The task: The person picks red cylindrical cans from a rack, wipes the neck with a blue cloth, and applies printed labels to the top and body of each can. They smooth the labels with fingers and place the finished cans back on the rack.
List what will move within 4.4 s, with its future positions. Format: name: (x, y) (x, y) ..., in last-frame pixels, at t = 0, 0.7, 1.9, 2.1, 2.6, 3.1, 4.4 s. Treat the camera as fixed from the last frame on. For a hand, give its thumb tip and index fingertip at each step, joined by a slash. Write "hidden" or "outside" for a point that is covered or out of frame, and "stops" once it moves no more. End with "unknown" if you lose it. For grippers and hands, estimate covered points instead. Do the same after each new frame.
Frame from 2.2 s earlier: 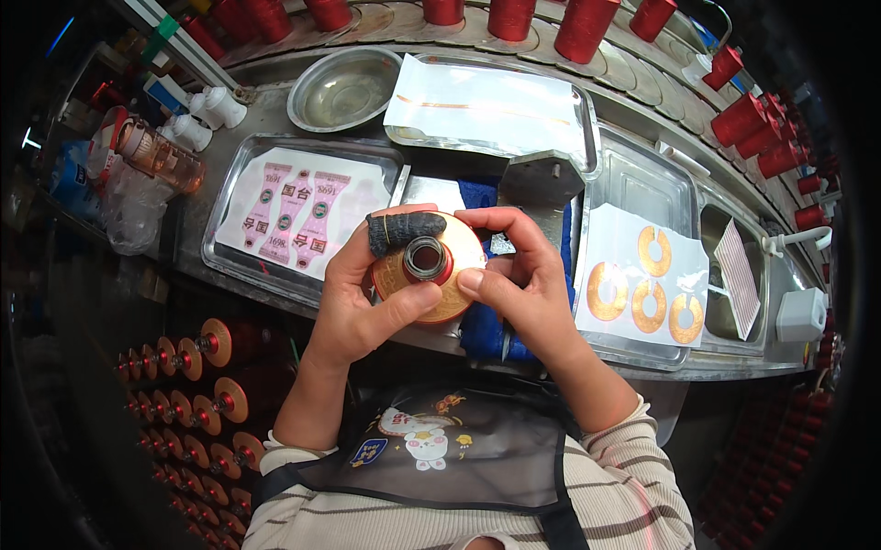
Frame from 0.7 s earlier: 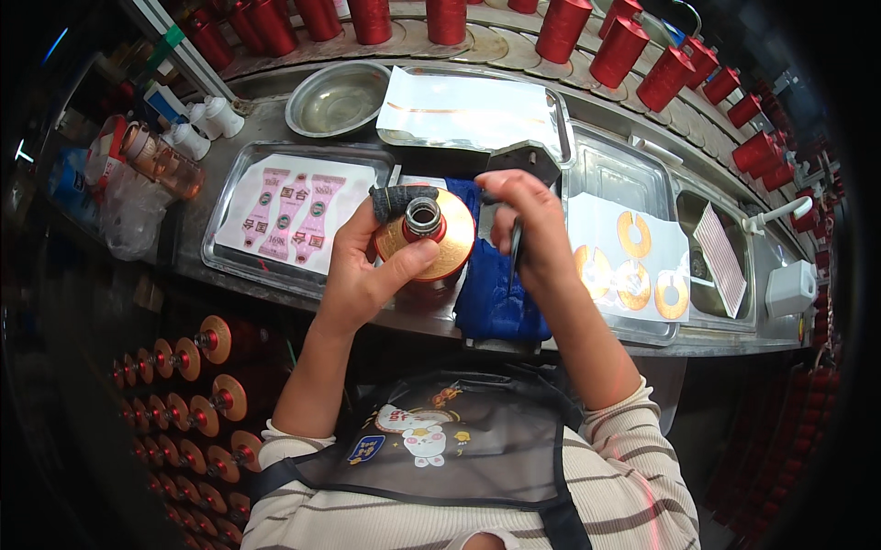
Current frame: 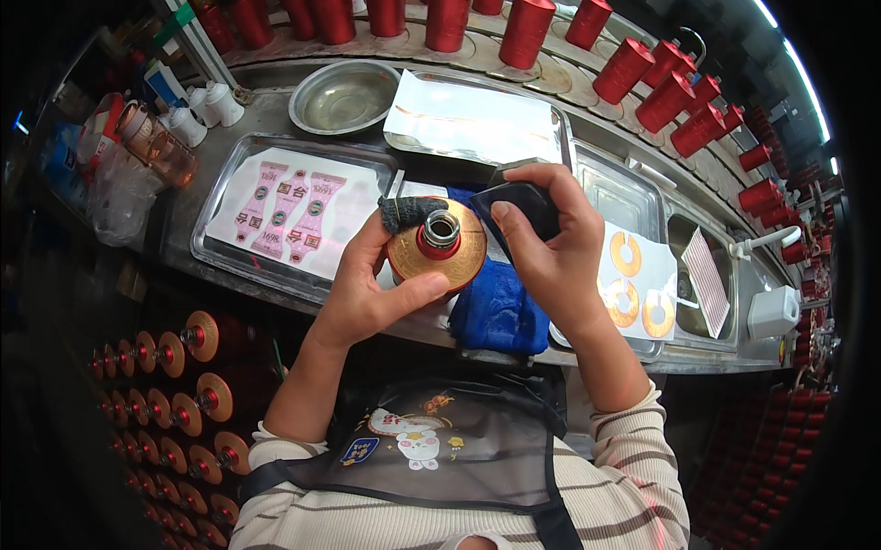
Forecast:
red bottle with gold shoulder: (436, 254) (426, 258) (428, 258) (441, 248) (432, 251) (440, 251) (440, 236)
dark blue rubber scraper: (515, 213) (476, 292) (474, 287) (483, 279) (461, 285) (490, 289) (504, 273)
left hand: (444, 281)/(438, 209) (452, 295)/(420, 215) (466, 293)/(394, 209) (455, 299)/(425, 209) (471, 295)/(393, 222) (472, 306)/(414, 210) (478, 276)/(407, 215)
right hand: (502, 215)/(512, 186) (480, 299)/(459, 280) (470, 294)/(460, 283) (478, 287)/(473, 273) (457, 292)/(451, 278) (469, 299)/(475, 282) (492, 277)/(499, 258)

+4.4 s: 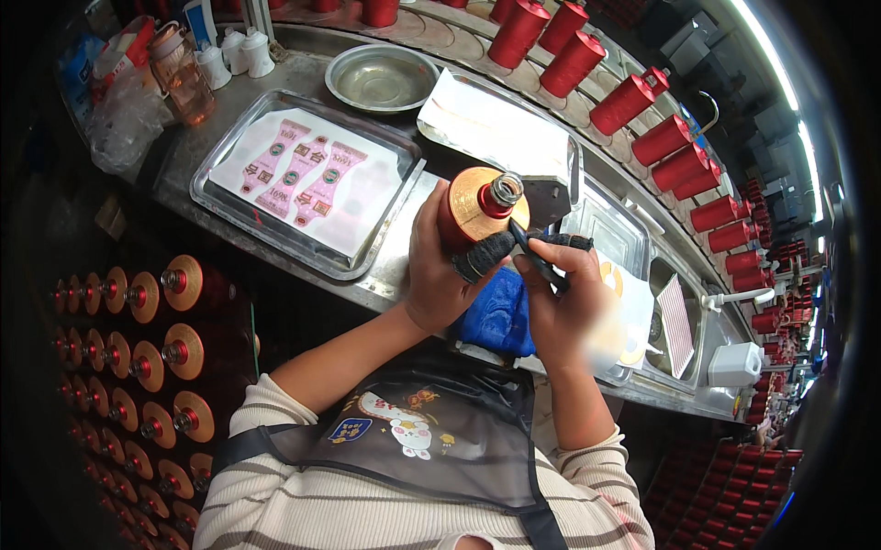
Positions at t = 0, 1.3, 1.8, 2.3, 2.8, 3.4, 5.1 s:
red bottle with gold shoulder: (478, 216) (491, 210) (491, 224) (489, 229) (530, 197) (555, 251) (553, 259)
dark blue rubber scraper: (537, 257) (527, 138) (550, 194) (507, 294) (583, 301) hidden (513, 328)
printed 1698 label decal: (326, 183) (326, 183) (326, 183) (326, 183) (326, 183) (326, 183) (432, 129)
left hand: (503, 260)/(452, 189) (483, 272)/(458, 165) (481, 276)/(471, 168) (498, 268)/(471, 186) (543, 223)/(488, 139) (578, 237)/(526, 209) (445, 129)/(438, 116)
right hand: (522, 260)/(537, 241) (508, 137)/(514, 127) (542, 176)/(550, 162) (512, 293)/(510, 275) (584, 283)/(583, 278) (551, 301)/(565, 261) (533, 326)/(525, 291)

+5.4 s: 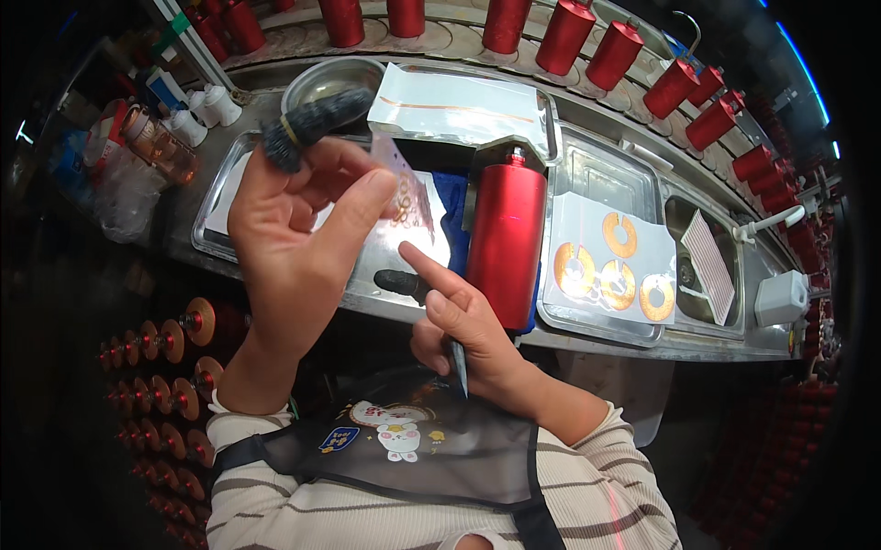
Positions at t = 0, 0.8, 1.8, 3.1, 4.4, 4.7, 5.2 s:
red bottle with gold shoulder: (505, 241) (501, 242) (501, 237) (510, 224) (502, 231) (505, 236) (508, 237)
dark blue rubber scraper: (458, 366) (552, 262) (545, 285) hidden hidden (557, 314) (562, 315)
printed 1698 label decal: (403, 192) (506, 243) stops
left hand: (383, 180)/(360, 138) (468, 288)/(452, 238) (491, 307)/(492, 212) (504, 293)/(506, 203) (495, 292)/(493, 202) (491, 283)/(487, 197) (499, 297)/(501, 207)
right hand: (431, 289)/(403, 253) (522, 208)/(523, 161) (512, 290)/(529, 223) (514, 276)/(528, 200) (512, 274)/(529, 198) (521, 276)/(533, 205) (515, 302)/(530, 212)

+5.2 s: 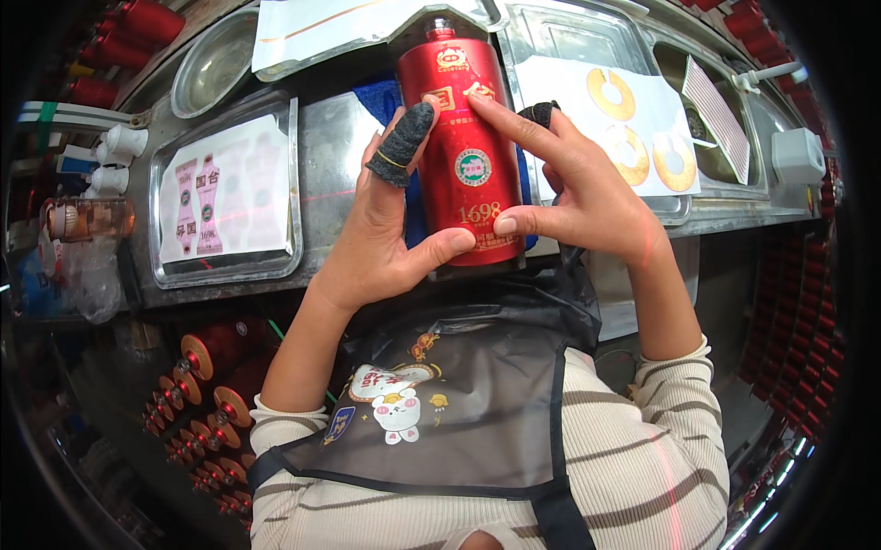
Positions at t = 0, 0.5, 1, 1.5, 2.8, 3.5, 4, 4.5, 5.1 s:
dark blue rubber scraper: (570, 252) (587, 174) (471, 138) (463, 13) (539, 230) (541, 238) (464, 307) (457, 28) (487, 67)
printed 1698 label decal: (469, 154) (468, 153) (468, 145) (468, 156) (454, 145) (486, 150) (490, 152) (496, 160) (495, 152)
left hand: (470, 241)/(429, 113) (468, 246)/(412, 102) (469, 242)/(389, 86) (463, 255)/(358, 102) (476, 261)/(401, 156) (477, 261)/(397, 169) (475, 258)/(397, 171) (492, 261)/(407, 166) (492, 248)/(408, 143)
right hand: (495, 243)/(484, 103) (560, 102)/(550, 58) (468, 128)/(459, 89) (439, 43)/(428, 12) (535, 216)/(553, 199) (501, 225)/(511, 209) (479, 295)/(465, 300) (438, 33)/(444, 11) (486, 86)/(483, 60)

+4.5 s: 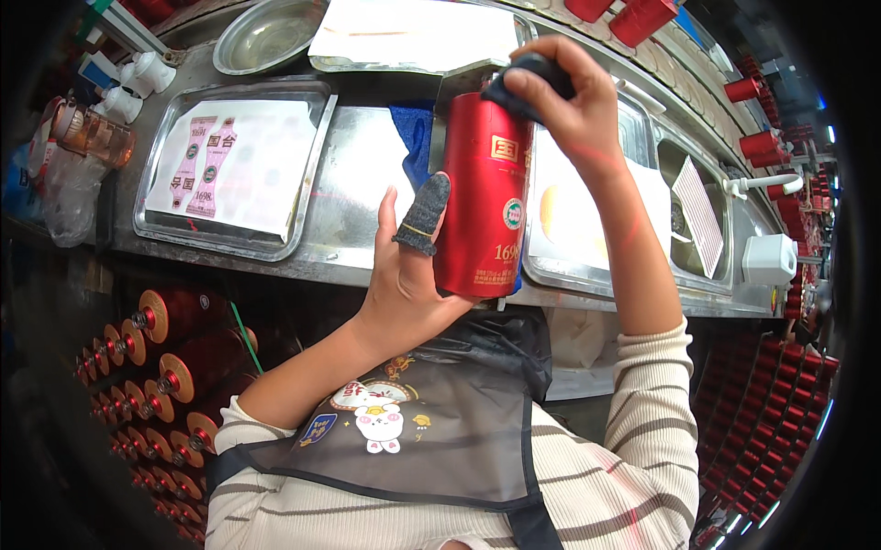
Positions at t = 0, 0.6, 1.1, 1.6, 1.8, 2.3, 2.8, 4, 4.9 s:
red bottle with gold shoulder: (485, 195) (474, 190) (474, 194) (471, 187) (470, 189) (471, 184) (483, 190) stops
dark blue rubber scraper: (526, 88) (538, 125) (564, 193) (592, 102) (528, 204) (540, 289) (560, 297) (582, 230) (654, 265)
printed 1698 label decal: (512, 202) (504, 202) (485, 201) (482, 192) (481, 190) (480, 188) (495, 198) (489, 191) (489, 191)
thin gold strip decal: (419, 32) (419, 32) (419, 32) (419, 32) (419, 32) (419, 32) (419, 32) (419, 32) (486, 48)
left hand: (492, 284)/(462, 181) (492, 274)/(449, 166) (494, 269)/(459, 148) (483, 282)/(467, 186) (480, 286)/(461, 190) (479, 324)/(473, 271) (485, 307)/(453, 226) (344, 12)/outside (468, 5)/outside
right hand: (512, 87)/(520, 72) (529, 139)/(540, 119) (555, 164)/(573, 157) (565, 98)/(580, 93) (531, 229)/(539, 218) (542, 270)/(555, 270) (557, 272)/(570, 274) (599, 199)/(592, 204) (621, 137)/(625, 113)

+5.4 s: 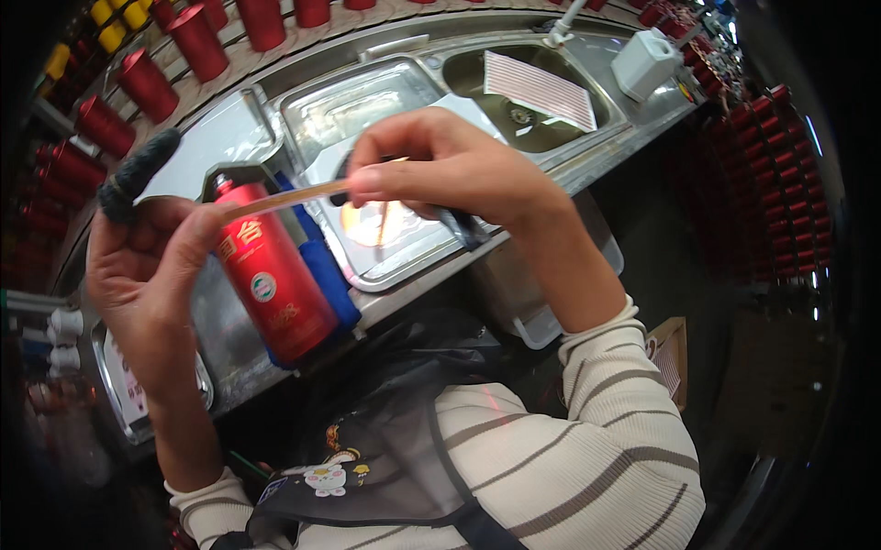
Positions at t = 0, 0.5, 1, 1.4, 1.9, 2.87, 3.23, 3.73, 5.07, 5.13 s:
dark blue rubber scraper: (457, 223) (413, 319) (383, 381) (381, 383) (379, 382) (367, 388) (364, 384) (364, 387) (355, 400) (356, 399)
thin gold strip decal: (285, 198) (297, 395) (298, 374) (296, 372) (297, 371) (298, 365) (300, 363) (297, 364) (291, 381) (289, 380)
left hand: (202, 216)/(176, 176) (257, 417)/(219, 396) (260, 398)/(227, 380) (259, 394)/(225, 373) (259, 390)/(228, 371) (273, 380)/(236, 336) (275, 381)/(235, 337) (279, 378)/(239, 334) (299, 404)/(243, 360) (294, 407)/(240, 364)
right hand: (339, 197)/(352, 200) (331, 375)/(344, 370) (325, 357)/(338, 354) (323, 357)/(336, 355) (322, 355)/(335, 353) (303, 364)/(331, 347) (303, 355)/(327, 343) (302, 360)/(330, 348) (298, 372)/(319, 356) (298, 370)/(319, 354)

